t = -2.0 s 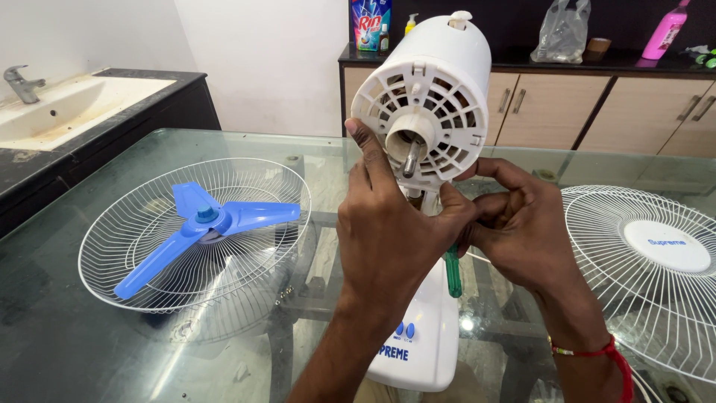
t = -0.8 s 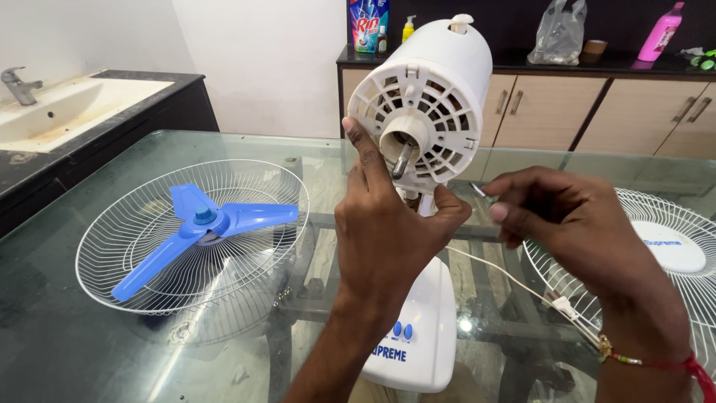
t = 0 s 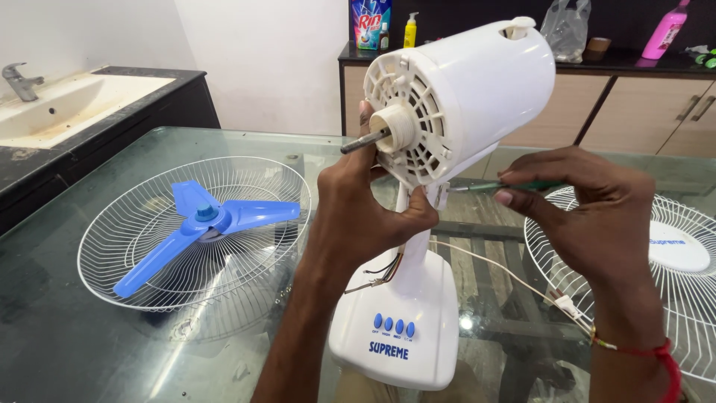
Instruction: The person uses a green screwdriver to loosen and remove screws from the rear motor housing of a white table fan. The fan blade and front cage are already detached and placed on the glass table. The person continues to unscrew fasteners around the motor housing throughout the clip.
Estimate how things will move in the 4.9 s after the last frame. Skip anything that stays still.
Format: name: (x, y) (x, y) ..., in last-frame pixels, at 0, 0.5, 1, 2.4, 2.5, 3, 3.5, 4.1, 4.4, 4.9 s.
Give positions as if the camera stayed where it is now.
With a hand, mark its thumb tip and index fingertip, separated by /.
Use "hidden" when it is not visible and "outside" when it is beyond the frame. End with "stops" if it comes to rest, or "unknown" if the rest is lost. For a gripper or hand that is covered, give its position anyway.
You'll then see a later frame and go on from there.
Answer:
green screwdriver: (509, 187) (499, 178) (492, 178) (479, 184) (480, 185) (482, 189) (475, 186) (474, 195) (479, 192) (499, 182)
white table fan motor housing: (453, 103) (471, 106) (471, 109) (473, 110) (474, 111) stops
left hand: (421, 198)/(384, 116) (410, 201)/(384, 106) (407, 200)/(399, 133) (405, 203)/(400, 140) (406, 202)/(399, 136) (403, 199)/(388, 130) (402, 199)/(385, 132) (393, 187)/(382, 129) (395, 192)/(381, 128) (410, 205)/(373, 111)
right hand: (500, 196)/(508, 180) (489, 187)/(501, 169) (479, 187)/(494, 179) (467, 194)/(481, 185) (469, 195)/(482, 187) (481, 192)/(491, 185) (466, 193)/(481, 186) (472, 201)/(482, 193) (487, 199)/(497, 187) (509, 189)/(522, 170)

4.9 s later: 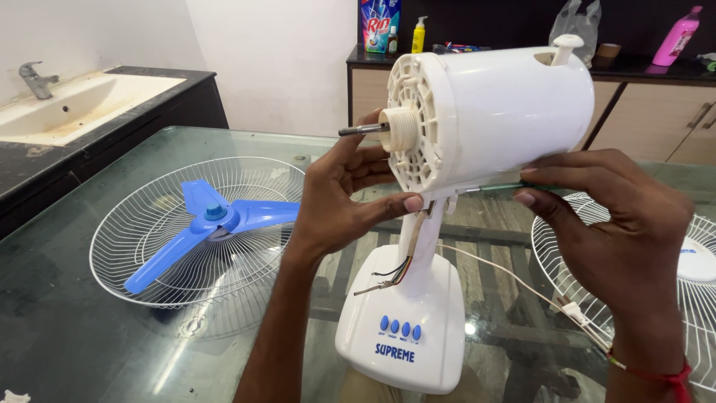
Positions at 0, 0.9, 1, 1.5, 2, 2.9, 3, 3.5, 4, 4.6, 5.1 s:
green screwdriver: (509, 186) (525, 169) (546, 167) (577, 191) (569, 185) (538, 197) (533, 199) (520, 230) (512, 231) (515, 197) (484, 208)
white table fan motor housing: (488, 119) (444, 111) (447, 112) (439, 112) (454, 110) stops
left hand: (419, 206)/(384, 113) (472, 201)/(369, 113) (476, 205)/(353, 108) (490, 190)/(361, 79) (485, 161)/(414, 67) (500, 169)/(428, 55) (502, 170)/(435, 57) (501, 157)/(451, 81) (499, 157)/(448, 74) (479, 151)/(450, 76) (469, 155)/(447, 72)
right hand: (518, 193)/(532, 175) (522, 171)/(525, 157) (535, 169)/(536, 155) (564, 194)/(580, 169) (557, 190)/(571, 173) (529, 210)/(541, 182) (528, 212)/(542, 189) (509, 220)/(526, 202) (502, 229)/(519, 209) (513, 207)/(524, 182) (472, 204)/(481, 196)

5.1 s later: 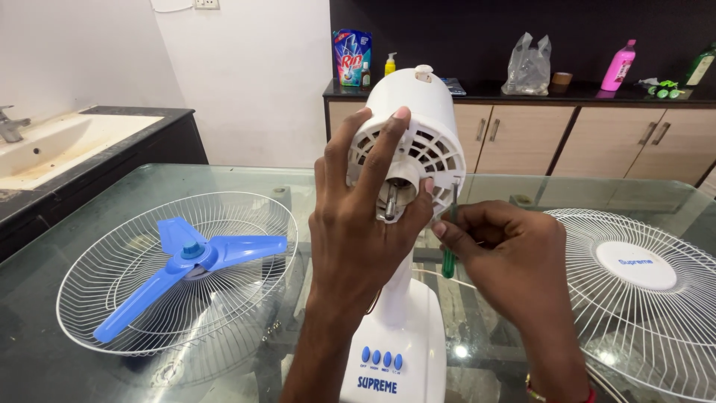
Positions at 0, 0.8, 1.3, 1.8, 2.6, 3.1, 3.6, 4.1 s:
green screwdriver: (451, 233) (477, 262) (454, 228) (469, 257) (463, 256) (469, 256) (465, 248) (459, 246)
right hand: (440, 230)/(448, 221) (462, 222)/(464, 225) (444, 221)/(450, 222) (459, 218)/(458, 231) (464, 212)/(462, 227) (462, 210)/(457, 231) (456, 222)/(453, 219) (446, 226)/(448, 209)

